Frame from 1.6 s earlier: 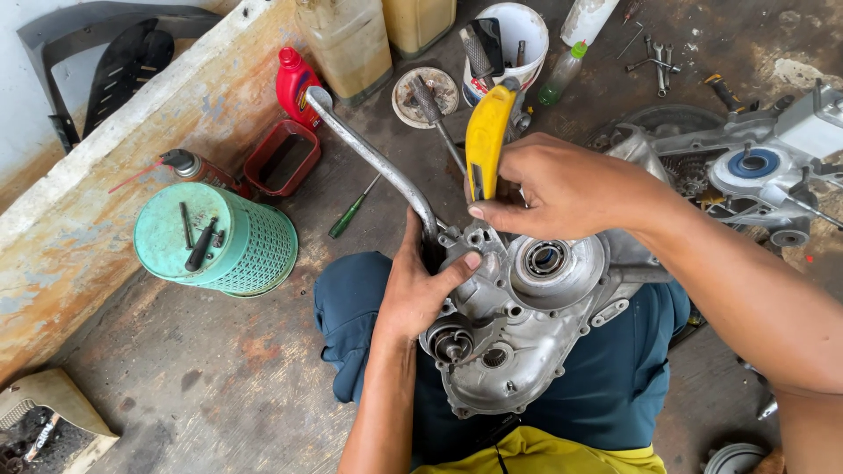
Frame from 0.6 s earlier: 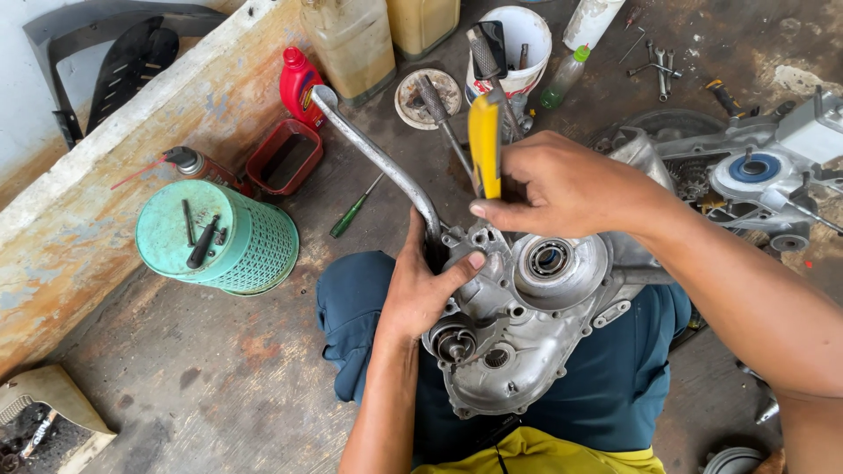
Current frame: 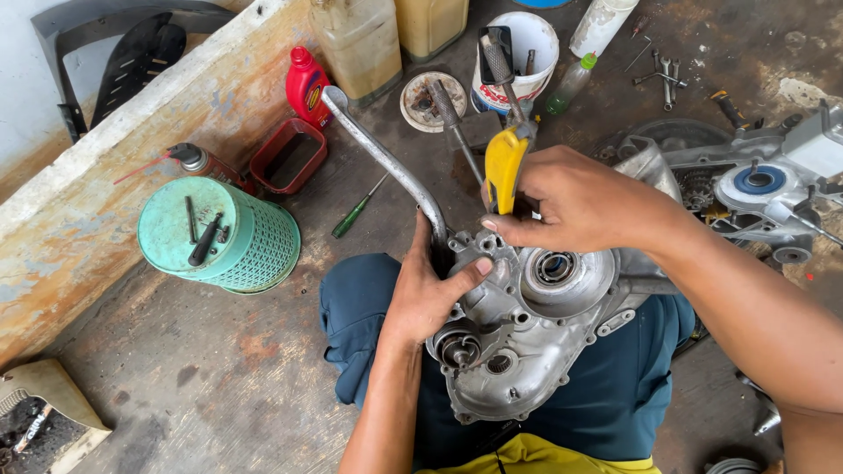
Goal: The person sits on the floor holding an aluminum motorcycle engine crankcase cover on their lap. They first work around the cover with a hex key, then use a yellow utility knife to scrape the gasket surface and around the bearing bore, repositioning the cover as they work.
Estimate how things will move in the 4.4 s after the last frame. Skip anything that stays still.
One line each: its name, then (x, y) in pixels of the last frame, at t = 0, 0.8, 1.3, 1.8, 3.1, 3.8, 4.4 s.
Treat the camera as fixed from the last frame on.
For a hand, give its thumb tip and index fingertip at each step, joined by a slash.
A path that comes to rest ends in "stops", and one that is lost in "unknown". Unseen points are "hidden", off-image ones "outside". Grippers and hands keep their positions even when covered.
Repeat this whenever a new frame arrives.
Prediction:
aluminum engine crankcase with kick-start lever: (541, 304) (543, 304) (550, 299) (548, 290) (546, 273) (543, 279) (549, 285)
yellow utility knife: (504, 165) (528, 171) (722, 212) (631, 273) (595, 298) (577, 317) (572, 326)
left hand: (507, 260)/(433, 207) (508, 257)/(433, 208) (489, 274)/(439, 209) (495, 262)/(437, 200) (498, 223)/(442, 201) (485, 238)/(449, 197) (489, 241)/(444, 202)
right hand: (501, 225)/(521, 219) (506, 226)/(500, 205) (583, 229)/(579, 196) (548, 255)/(564, 227) (533, 260)/(542, 248) (525, 271)/(540, 255) (524, 275)/(540, 264)

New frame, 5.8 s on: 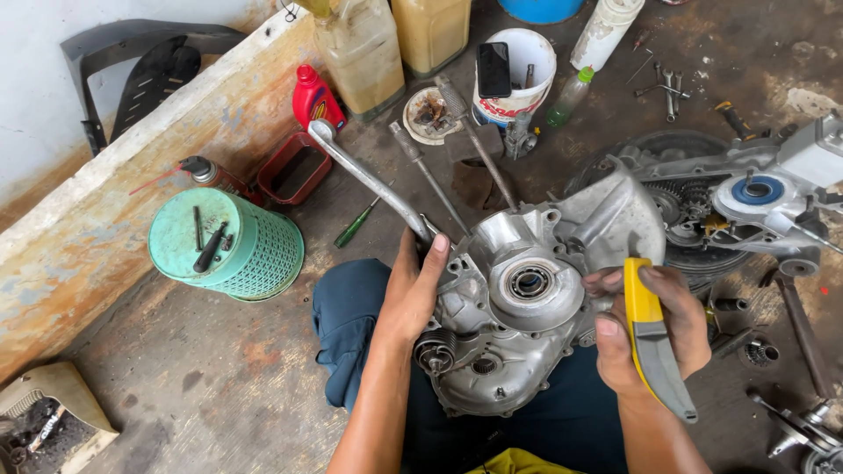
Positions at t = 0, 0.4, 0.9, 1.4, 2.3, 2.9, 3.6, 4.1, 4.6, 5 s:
aluminum engine crankcase with kick-start lever: (522, 305) (521, 307) (496, 302) (493, 305) (494, 302) (495, 306) (493, 303) (493, 305) (499, 300) (502, 298)
yellow utility knife: (652, 337) (617, 341) (558, 293) (558, 301) (558, 296) (558, 296) (557, 292) (598, 312) (623, 324) (629, 338)
left hand: (441, 241)/(427, 221) (435, 246)/(426, 224) (444, 246)/(428, 222) (449, 242)/(428, 227) (449, 242)/(422, 224) (448, 242)/(421, 222) (446, 238)/(413, 221) (475, 270)/(413, 221) (422, 238)/(417, 216) (430, 250)/(419, 225)
right hand: (600, 319)/(645, 277) (560, 322)/(570, 285) (497, 289)/(505, 265) (495, 289)/(504, 273) (496, 286)/(502, 273) (497, 282)/(501, 272) (497, 284)/(502, 270) (544, 291)/(553, 262) (564, 298)/(585, 275) (584, 311)/(604, 286)

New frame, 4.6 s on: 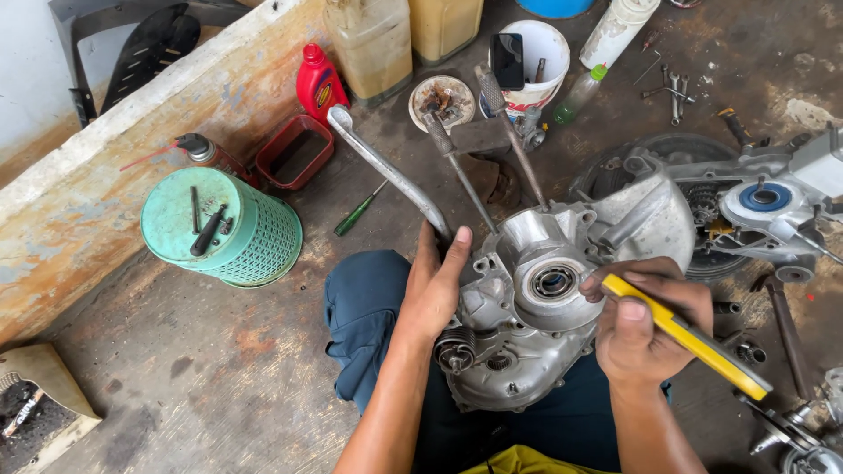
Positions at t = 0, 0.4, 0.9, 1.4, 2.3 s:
yellow utility knife: (685, 334) (691, 349) (661, 346) (707, 339) (597, 337)
left hand: (465, 235)/(451, 211) (468, 247)/(452, 221) (472, 242)/(453, 222) (505, 270)/(445, 210) (451, 224)/(436, 211)
right hand: (623, 305)/(642, 283) (644, 320)/(660, 294) (621, 315)/(639, 293) (662, 307)/(681, 284) (550, 307)/(572, 287)

